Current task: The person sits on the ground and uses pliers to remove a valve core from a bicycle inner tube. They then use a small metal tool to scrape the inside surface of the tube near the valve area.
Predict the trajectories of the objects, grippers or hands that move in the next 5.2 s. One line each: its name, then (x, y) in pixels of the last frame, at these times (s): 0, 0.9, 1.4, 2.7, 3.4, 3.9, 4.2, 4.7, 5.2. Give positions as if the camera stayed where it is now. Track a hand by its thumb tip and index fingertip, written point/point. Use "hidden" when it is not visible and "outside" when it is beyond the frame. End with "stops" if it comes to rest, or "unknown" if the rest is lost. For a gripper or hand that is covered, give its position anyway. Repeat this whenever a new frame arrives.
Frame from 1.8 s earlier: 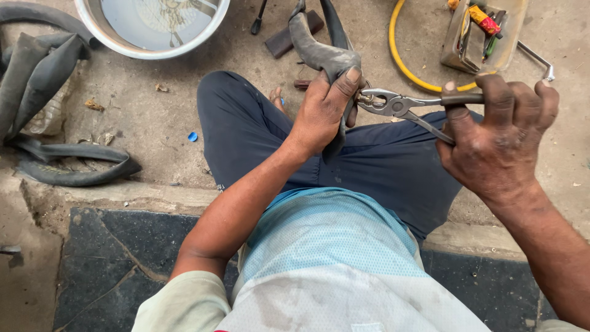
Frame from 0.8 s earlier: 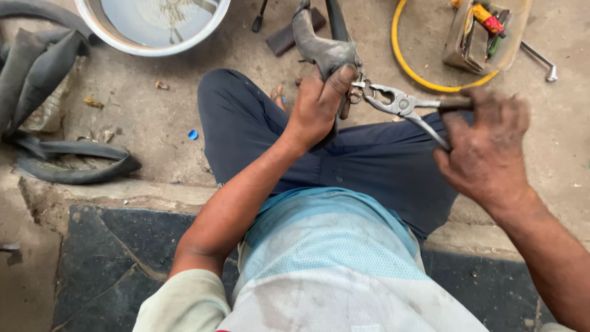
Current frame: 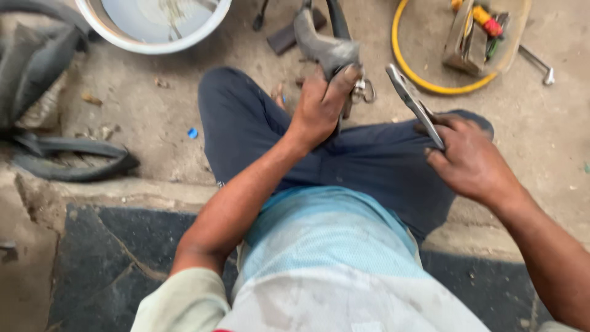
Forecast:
gray rubber inner tube with valve: (334, 52) (340, 59) (337, 58) (350, 66) (280, 43) (260, 70) stops
metal pliers: (415, 105) (400, 127) (408, 109) (411, 137) (327, 86) (329, 94) (324, 84) (334, 83) (334, 83)
silver double-ended ring spanner: hidden hidden hidden hidden outside outside outside (173, 264) (361, 149)
left hand: (354, 70)/(353, 87) (363, 83)/(357, 90) (357, 75)/(361, 85) (365, 107)/(382, 86) (289, 45)/(276, 38) (203, 217)/(184, 227) (238, 327)/outside (176, 267)/(157, 265) (297, 118)/(294, 111)
right hand: (426, 151)/(418, 127) (408, 186)/(397, 158) (446, 134)/(438, 103) (423, 179)/(421, 170) (332, 79)/(321, 64) (333, 68)/(326, 65) (327, 45)/(321, 52) (308, 8)/(295, 32) (357, 130)/(343, 135)

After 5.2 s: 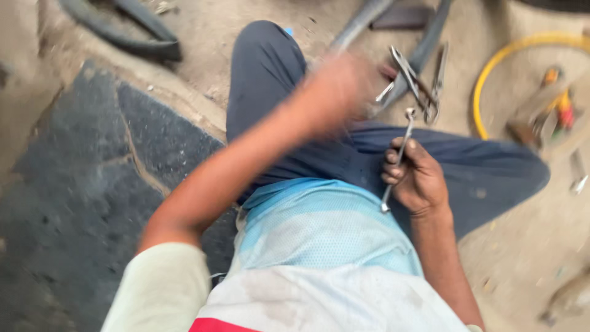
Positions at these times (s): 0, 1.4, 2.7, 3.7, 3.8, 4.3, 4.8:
gray rubber inner tube with valve: (355, 30) (422, 53) (413, 43) (410, 29) (411, 30) (424, 51) (434, 62)
silver double-ended ring spanner: (398, 160) (450, 75) (459, 118) (501, 159) (491, 157) (473, 125) (496, 118)
left hand: (368, 100)/(369, 91) (405, 98)/(413, 113) (411, 63)/(398, 98) (408, 43)/(417, 60) (415, 48)/(418, 63) (424, 64)/(424, 79) (437, 78)/(440, 89)
right hand: (409, 140)/(393, 138) (432, 73)/(429, 60) (437, 118)/(442, 119) (578, 147)/(535, 133) (516, 139)/(480, 128) (454, 122)/(457, 121) (456, 126)/(459, 113)

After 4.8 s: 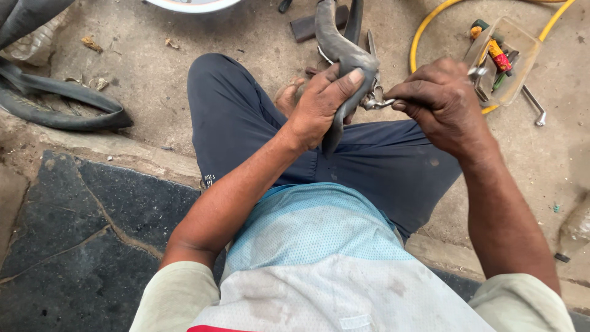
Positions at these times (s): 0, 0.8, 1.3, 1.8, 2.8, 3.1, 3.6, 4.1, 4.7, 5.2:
gray rubber inner tube with valve: (350, 57) (337, 28) (345, 46) (322, 71) (341, 52) (346, 58) (336, 57) (349, 66) (335, 46) (357, 66)
silver double-ended ring spanner: (426, 89) (367, 130) (354, 136) (379, 67) (399, 98) (344, 131) (375, 131) (423, 97) (391, 123) (426, 76)
left hand: (357, 70)/(367, 78) (348, 47)/(355, 53) (350, 62)/(362, 61) (309, 100)/(313, 89) (351, 76)/(353, 71) (350, 78)/(358, 78) (343, 76)/(350, 86) (357, 89)/(359, 93) (347, 69)/(355, 67) (363, 89)/(365, 86)
right hand: (392, 107)/(390, 95) (374, 213)/(337, 164) (355, 116)/(340, 137) (361, 95)/(361, 75) (375, 156)/(350, 129) (368, 104)/(363, 83) (376, 117)/(359, 126) (376, 127)/(370, 112) (395, 121)/(386, 123) (423, 88)/(415, 86)

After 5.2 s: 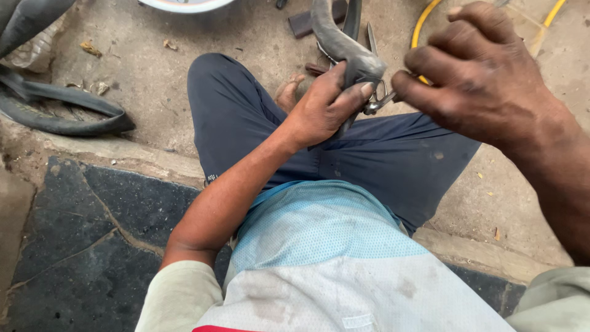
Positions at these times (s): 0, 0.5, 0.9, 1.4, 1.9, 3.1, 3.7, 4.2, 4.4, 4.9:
gray rubber inner tube with valve: (358, 61) (348, 50) (361, 58) (346, 50) (355, 61) (354, 63) (359, 67) (363, 70) (361, 64) (341, 66)
silver double-ended ring spanner: (429, 69) (408, 119) (438, 65) (401, 123) (430, 66) (388, 129) (438, 84) (410, 107) (374, 138) (379, 129)
left hand: (364, 85)/(367, 80) (354, 75)/(363, 67) (368, 85)/(368, 84) (354, 78)/(359, 74) (362, 85)/(366, 81) (358, 91)/(360, 86) (366, 90)/(367, 89) (366, 93)/(373, 86) (365, 92)/(365, 85) (356, 85)/(369, 100)
right hand: (425, 81)/(417, 79) (384, 126)/(381, 121) (428, 81)/(420, 73) (380, 124)/(373, 124) (393, 100)/(396, 82) (380, 126)/(369, 129) (416, 104)/(431, 86) (386, 116)/(390, 108) (377, 119)/(359, 130) (384, 113)/(369, 129)

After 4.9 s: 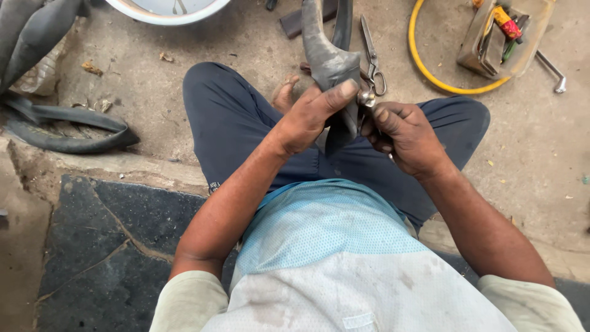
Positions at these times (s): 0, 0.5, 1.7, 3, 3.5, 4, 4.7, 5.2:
gray rubber inner tube with valve: (332, 65) (345, 72) (345, 68) (352, 70) (341, 58) (349, 68) (347, 67) (350, 72)
silver double-ended ring spanner: (377, 124) (450, 79) (445, 66) (426, 89) (399, 115) (437, 58) (451, 76) (413, 99)
left hand: (348, 83)/(364, 96) (364, 92)/(365, 110) (366, 86)/(362, 107) (362, 96)/(369, 111) (356, 75)/(356, 102) (371, 90)/(370, 112) (361, 94)/(352, 114) (367, 97)/(367, 117)
right hand: (381, 109)/(367, 126) (400, 111)/(415, 89) (426, 87)/(421, 77) (403, 108)/(404, 101) (394, 108)/(386, 119) (409, 93)/(417, 73) (407, 113)/(423, 89) (377, 115)/(382, 109)

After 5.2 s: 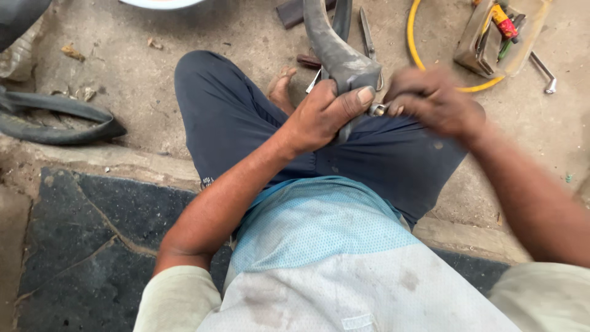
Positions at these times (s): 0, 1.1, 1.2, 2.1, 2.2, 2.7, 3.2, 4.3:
silver double-ended ring spanner: (413, 97) (450, 68) (434, 77) (454, 62) (447, 63) (428, 105) (439, 66) (465, 55)
left hand: (369, 94)/(367, 115) (376, 97)/(365, 119) (376, 100)/(373, 114) (378, 95)/(362, 114) (376, 97)/(361, 117) (370, 84)/(367, 101) (378, 93)/(362, 116) (375, 85)/(360, 115)
right hand: (376, 113)/(381, 107) (404, 102)/(418, 81) (386, 112)/(396, 98) (426, 97)/(440, 70) (427, 85)/(429, 70) (404, 122)/(404, 115) (393, 105)/(399, 88) (438, 75)/(436, 72)

